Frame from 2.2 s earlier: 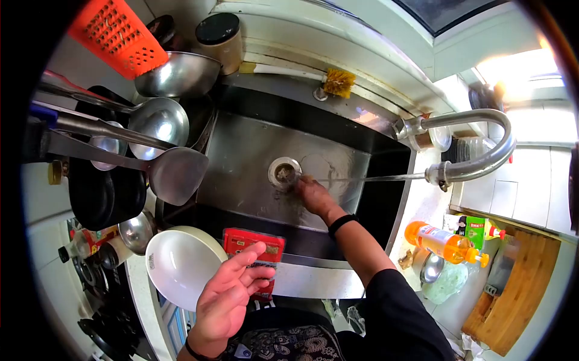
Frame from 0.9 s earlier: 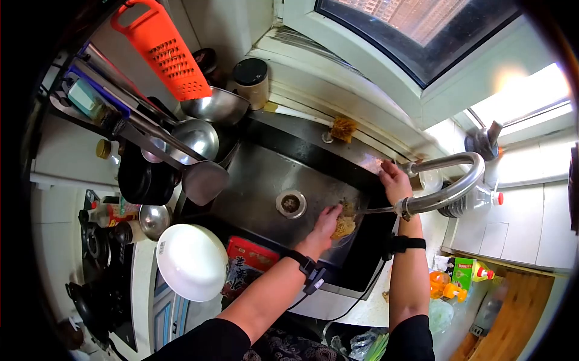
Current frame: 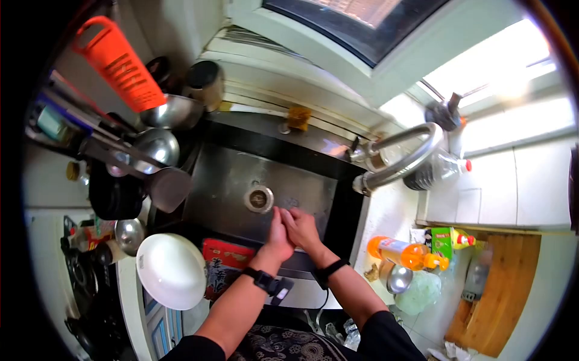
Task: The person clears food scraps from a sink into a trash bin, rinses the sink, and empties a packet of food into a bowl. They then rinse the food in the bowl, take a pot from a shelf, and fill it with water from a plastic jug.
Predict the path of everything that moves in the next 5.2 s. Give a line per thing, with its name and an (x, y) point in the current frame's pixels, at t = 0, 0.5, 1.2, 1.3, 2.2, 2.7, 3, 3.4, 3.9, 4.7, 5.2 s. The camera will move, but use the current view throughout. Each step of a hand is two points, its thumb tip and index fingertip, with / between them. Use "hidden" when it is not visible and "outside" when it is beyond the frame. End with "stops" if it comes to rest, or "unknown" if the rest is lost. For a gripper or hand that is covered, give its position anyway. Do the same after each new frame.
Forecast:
yellow-brown dish scrubbing rag: hidden hidden (343, 195) (348, 195) (383, 200) stops
round metal sink strainer: (259, 199) (259, 199) (259, 199) (259, 199) (259, 199) (261, 199) (269, 203) (308, 214) (356, 331) (312, 316) (306, 326)
left hand: (276, 207)/(299, 208) (263, 203)/(269, 206) (275, 212)/(286, 213) (270, 213)/(280, 213) (266, 244)/(270, 232) (259, 250)/(263, 239) (260, 259)/(266, 245) (259, 263)/(266, 247) (289, 299)/(299, 281) (267, 318)/(272, 293) (273, 328)/(278, 299)
right hand: (285, 210)/(287, 215) (325, 190)/(329, 194) (349, 202)/(350, 189) (366, 198)/(371, 186) (264, 190)/(265, 179) (267, 196)/(270, 189) (278, 201)/(282, 203) (318, 219)/(319, 226) (361, 338)/(354, 341) (315, 321)/(312, 324) (307, 332)/(304, 335)

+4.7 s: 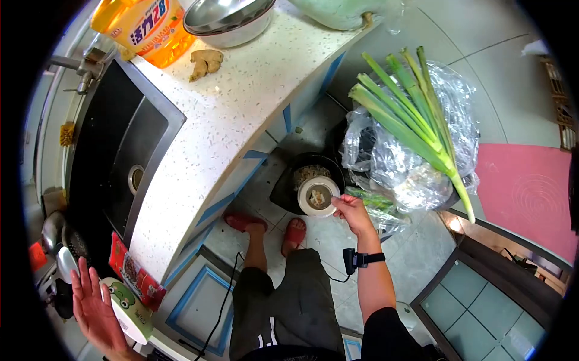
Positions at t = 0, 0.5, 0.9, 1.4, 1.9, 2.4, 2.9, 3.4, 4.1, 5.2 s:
round metal sink strainer: (318, 197) (333, 215) (144, 256) (87, 175) (136, 177) (114, 194) stops
red food packet: (137, 273) (137, 273) (137, 273) (137, 273) (137, 273) (133, 273) (92, 270) hidden hidden hidden
left hand: (74, 295)/(74, 265) (60, 300)/(59, 268) (53, 296)/(50, 276) (55, 282)/(56, 268) (63, 296)/(63, 284) (74, 317)/(73, 311) (75, 276)/(75, 263) unknown
right hand: (333, 199)/(334, 206) (344, 222)/(349, 230) (166, 268)/(186, 284) (79, 170)/(88, 159) (137, 173)/(144, 169) (109, 253)/(117, 240) (73, 257)/(81, 255) unknown

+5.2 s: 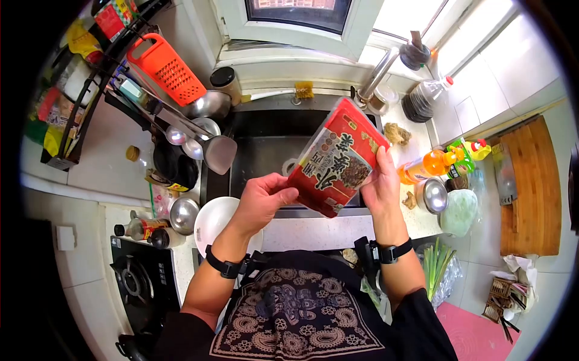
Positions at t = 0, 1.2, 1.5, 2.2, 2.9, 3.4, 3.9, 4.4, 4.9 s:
red food packet: (337, 158) (328, 202) (320, 197) (313, 199) (294, 184) (295, 185) (280, 185) (248, 197) (214, 228)
left hand: (297, 192)/(299, 185) (314, 169)/(310, 170) (307, 169)/(305, 171) (298, 164)/(301, 173) (288, 156)/(286, 160) (286, 153)/(287, 159) (266, 156)/(269, 160) (230, 177)/(234, 185) (204, 210)/(210, 221)
right hand: (382, 147)/(374, 136) (318, 175)/(316, 170) (316, 175)/(316, 175) (314, 178)/(311, 172) (293, 178)/(298, 177) (298, 180)/(305, 180) (290, 188)/(295, 186) (274, 195)/(267, 189) (231, 227)/(222, 215)

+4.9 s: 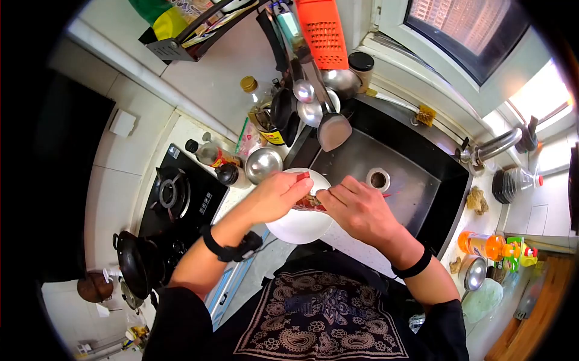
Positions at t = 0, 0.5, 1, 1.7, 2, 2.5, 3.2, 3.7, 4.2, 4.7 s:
red food packet: (310, 201) (281, 202) (282, 217) (296, 224) (289, 230) (289, 234) (288, 229) (294, 220) (298, 221) (301, 212)
left hand: (311, 180)/(306, 191) (269, 175)/(266, 188) (228, 166)/(233, 180) (268, 204)/(283, 206) (270, 205)/(278, 208) (279, 215)/(286, 214) (281, 202)/(285, 208) (279, 204)/(283, 209) (273, 206)/(278, 211) (266, 211)/(270, 207)
right hand: (327, 210)/(327, 195) (282, 212)/(296, 207) (292, 228)/(299, 219) (301, 193)/(295, 199) (302, 213)/(294, 223) (294, 212)/(288, 219) (293, 209)/(283, 222) (309, 217)/(301, 227) (314, 221)/(306, 237) (312, 226)/(314, 239)

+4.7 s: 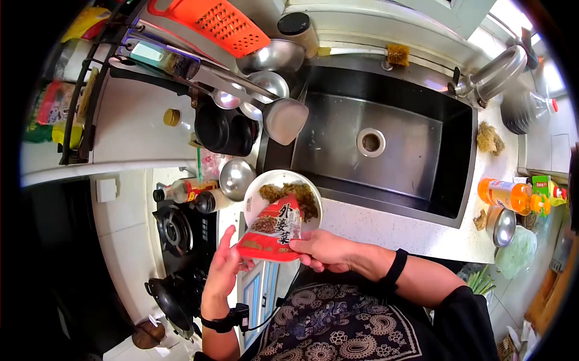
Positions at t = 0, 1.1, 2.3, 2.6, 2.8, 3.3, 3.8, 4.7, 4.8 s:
red food packet: (273, 230) (259, 222) (257, 230) (254, 241) (249, 246) (264, 256) (401, 250) (369, 262) (332, 232)
left hand: (235, 245)/(243, 232) (237, 232)/(245, 224) (218, 238)/(221, 226) (215, 248)/(217, 239) (209, 255)/(214, 248) (213, 276)/(212, 264) (249, 237)/(244, 224) (278, 261)/(288, 245) (263, 245)/(281, 245)
right hand: (290, 242)/(296, 255) (284, 231)/(278, 225) (280, 240)/(283, 237) (276, 259)/(274, 249) (274, 274)/(269, 263) (306, 278)/(304, 269) (419, 272)/(418, 272) (408, 286)/(402, 282) (379, 273)/(371, 268)

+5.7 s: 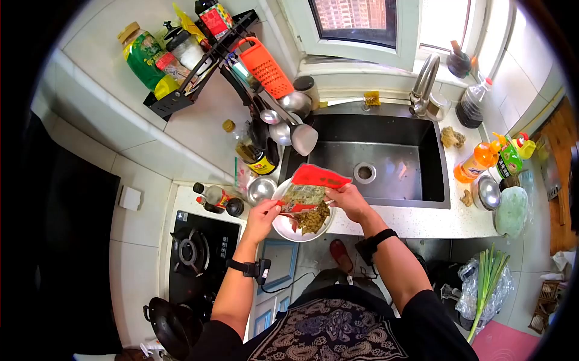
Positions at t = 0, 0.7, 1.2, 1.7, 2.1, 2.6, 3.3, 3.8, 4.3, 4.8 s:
red food packet: (309, 190) (305, 191) (306, 179) (340, 181) (405, 284) (404, 276) (404, 276) (404, 276) hidden hidden
large white bowl with green outside: (303, 212) (303, 212) (303, 212) (303, 212) (303, 212) (303, 212) (301, 209) (346, 184) (384, 149) (396, 149)
left hand: (280, 207)/(281, 205) (285, 204)/(281, 203) (276, 197)/(276, 191) (280, 192)/(281, 186) (261, 222)/(263, 219) (256, 230)/(254, 226) (286, 232)/(288, 223) (317, 197)/(325, 190) (367, 163)/(369, 161) (383, 163)/(384, 161)
right hand: (326, 191)/(322, 186) (319, 191)/(315, 185) (324, 184)/(322, 181) (369, 192)/(368, 192) (427, 286)/(424, 285) (422, 295)/(415, 297) (457, 255)/(452, 253) (438, 136)/(438, 137) (406, 105)/(409, 97) (407, 109)/(405, 97)

